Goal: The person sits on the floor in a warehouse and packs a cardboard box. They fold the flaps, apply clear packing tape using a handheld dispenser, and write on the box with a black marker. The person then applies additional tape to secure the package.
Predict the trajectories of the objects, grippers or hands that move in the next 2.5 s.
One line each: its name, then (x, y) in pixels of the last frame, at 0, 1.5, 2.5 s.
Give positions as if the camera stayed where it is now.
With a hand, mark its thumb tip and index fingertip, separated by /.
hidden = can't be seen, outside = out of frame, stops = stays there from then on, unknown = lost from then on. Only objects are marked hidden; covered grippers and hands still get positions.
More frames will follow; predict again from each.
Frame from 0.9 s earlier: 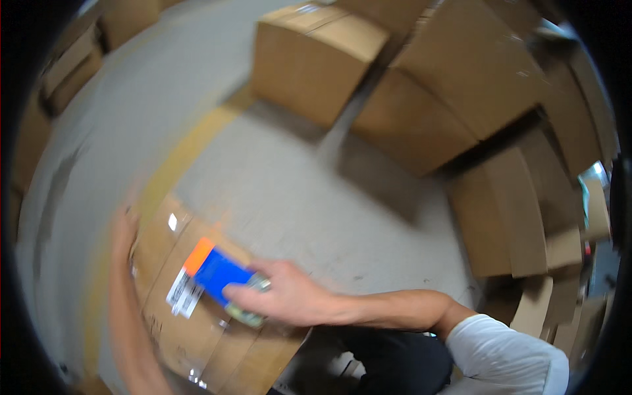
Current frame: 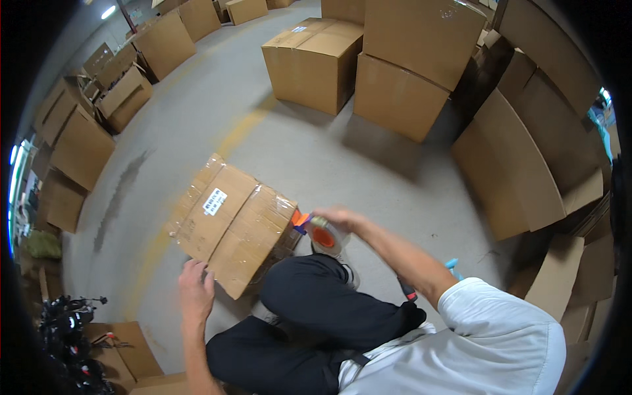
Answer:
taped cardboard box with white label: (235, 227) (243, 237) (249, 235)
blue and orange tape dispenser: (318, 230) hidden (302, 219)
left hand: (209, 274)/(205, 265) (224, 298)/(235, 292) (235, 307)/(252, 305)
right hand: (313, 217)/(321, 229) (192, 196)/(193, 185) (240, 160)/(251, 166)

